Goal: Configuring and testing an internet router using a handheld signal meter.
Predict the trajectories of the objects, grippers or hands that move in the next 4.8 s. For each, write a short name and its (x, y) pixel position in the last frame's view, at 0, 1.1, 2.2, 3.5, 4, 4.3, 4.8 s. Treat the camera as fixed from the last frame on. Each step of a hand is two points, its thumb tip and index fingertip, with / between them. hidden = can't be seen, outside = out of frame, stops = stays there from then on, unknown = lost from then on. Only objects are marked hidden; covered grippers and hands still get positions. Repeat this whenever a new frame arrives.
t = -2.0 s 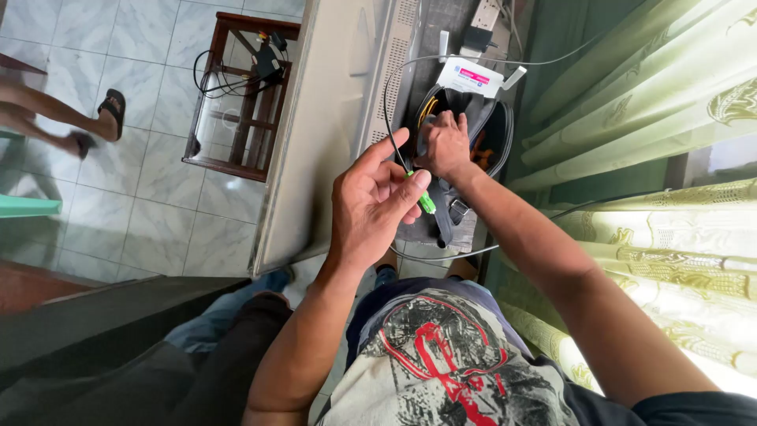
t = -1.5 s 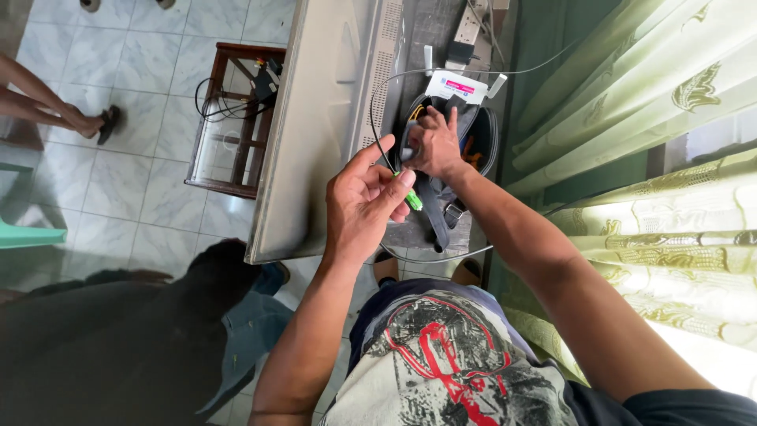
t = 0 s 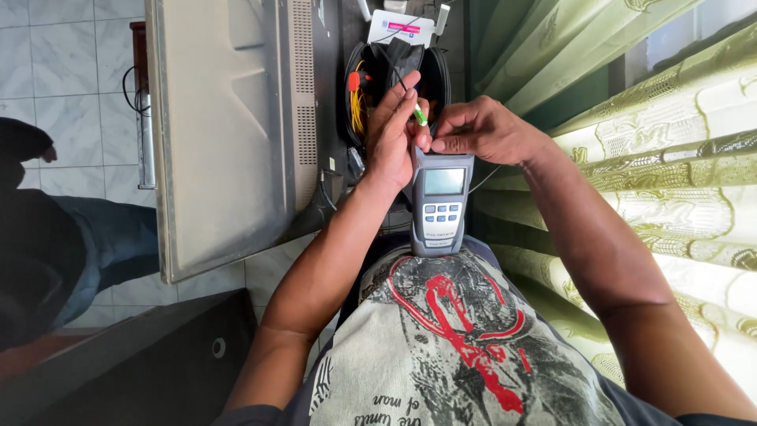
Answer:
right hand: (435, 149)/(434, 146) (436, 150)/(429, 140) (461, 115)/(452, 119) (439, 200)/(449, 165) stops

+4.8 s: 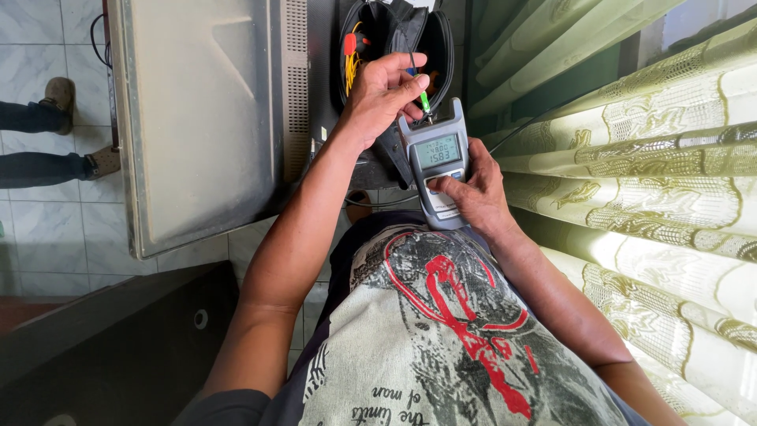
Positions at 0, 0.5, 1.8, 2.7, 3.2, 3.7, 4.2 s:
fiber cable with green connector: (425, 101) (426, 106) (446, 85) (463, 62) (465, 65) outside outside
gray handheld signal meter: (440, 169) (439, 169) (454, 158) (464, 141) (465, 141) (488, 86) outside
left hand: (424, 79)/(425, 58) (430, 87)/(431, 68) (374, 163)/(379, 159) (340, 251)/(334, 264) (324, 263)/(321, 274) (316, 272)/(316, 280) (322, 283)/(323, 290)
right hand: (435, 185)/(445, 150) (435, 185)/(444, 147) (450, 172)/(459, 139) (458, 153)/(469, 121) (463, 154)/(472, 121) (478, 97)/(502, 60) outside

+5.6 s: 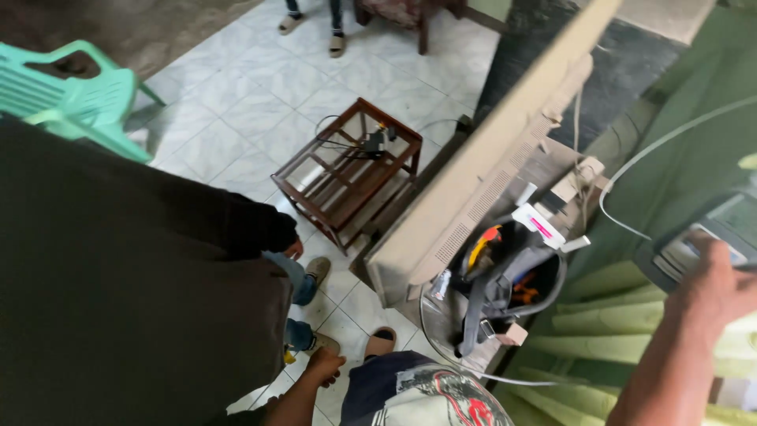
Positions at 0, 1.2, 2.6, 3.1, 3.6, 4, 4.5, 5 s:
fiber cable with green connector: hidden hidden (690, 200) (667, 204) (652, 210) (648, 215) (655, 183) (636, 183)
gray handheld signal meter: (707, 246) (694, 249) (636, 257) (619, 260) (605, 263) (604, 267) (585, 276) (535, 276)
left hand: (346, 358)/(339, 364) (349, 353)/(344, 360) (656, 183)/(652, 170) (671, 196)/(671, 189) (661, 207)/(659, 201) (654, 214)/(653, 211) (659, 180)/(656, 181) unknown
right hand: (698, 241)/(732, 225) (703, 242)/(696, 238) (620, 257)/(655, 251) (604, 264)/(640, 253) (592, 268)/(626, 258) (591, 272)/(623, 259) (575, 282)/(599, 269) (532, 271)/(545, 265)

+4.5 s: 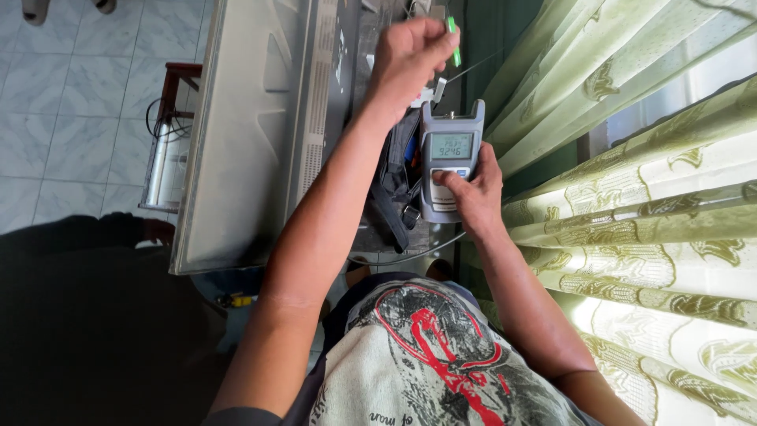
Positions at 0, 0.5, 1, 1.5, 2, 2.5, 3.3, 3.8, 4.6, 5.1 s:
fiber cable with green connector: (454, 41) (438, 52) (423, 62) (408, 75) (396, 75) (392, 76) (414, 91) (404, 90) (392, 148) (387, 173)
gray handheld signal meter: (450, 164) (420, 184) (393, 163) (394, 189) (396, 173) (398, 185) (392, 180) (394, 170) (397, 149) hidden
right hand: (444, 176)/(458, 150) (413, 182)/(424, 168) (370, 140)/(396, 122) (372, 159)/(387, 150) (382, 163)/(380, 159) (407, 172)/(414, 166) (375, 172)/(367, 154) (368, 185)/(363, 157) (430, 171)/(425, 152) unknown

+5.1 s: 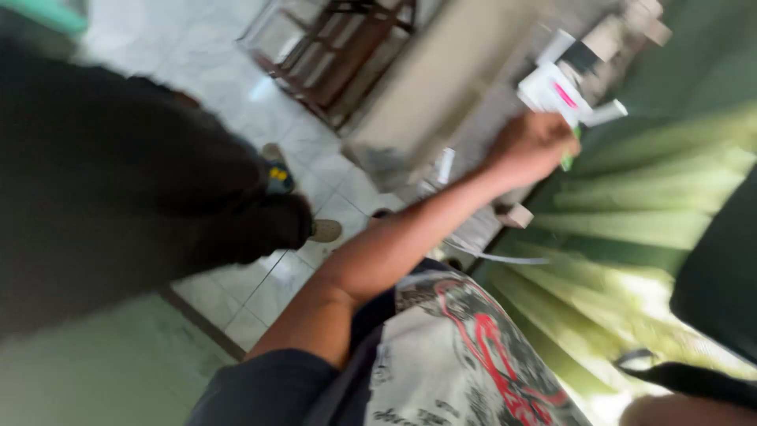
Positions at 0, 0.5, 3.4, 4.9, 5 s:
fiber cable with green connector: (569, 154) (526, 227) (514, 247) hidden hidden
left hand: (573, 142)/(567, 147) (529, 230)/(525, 229) (520, 242)/(512, 250) (506, 147)/(523, 124) (511, 143)/(536, 122)

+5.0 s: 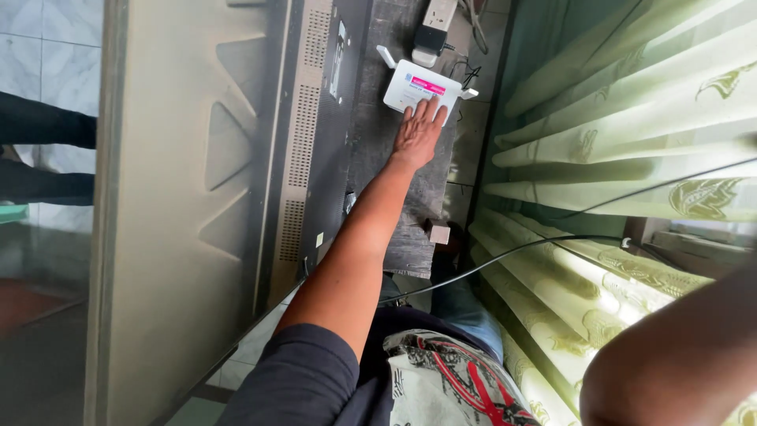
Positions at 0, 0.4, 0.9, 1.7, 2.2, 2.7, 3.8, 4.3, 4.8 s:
fiber cable with green connector: hidden (624, 146) (596, 139) (485, 127) (476, 149) (470, 150) (469, 148) (475, 138) (472, 147)
white router with antennas: (422, 92) (430, 87) (462, 92) (458, 146) (454, 166) (453, 170) (453, 166) (456, 168) (459, 173)
left hand: (426, 138)/(439, 106) (417, 105)/(450, 71) (462, 122)/(469, 69) (439, 99)/(473, 117) (449, 117)/(482, 143) (450, 125)/(481, 155) (451, 121)/(482, 152) (453, 120)/(484, 149) (457, 126)/(485, 168)

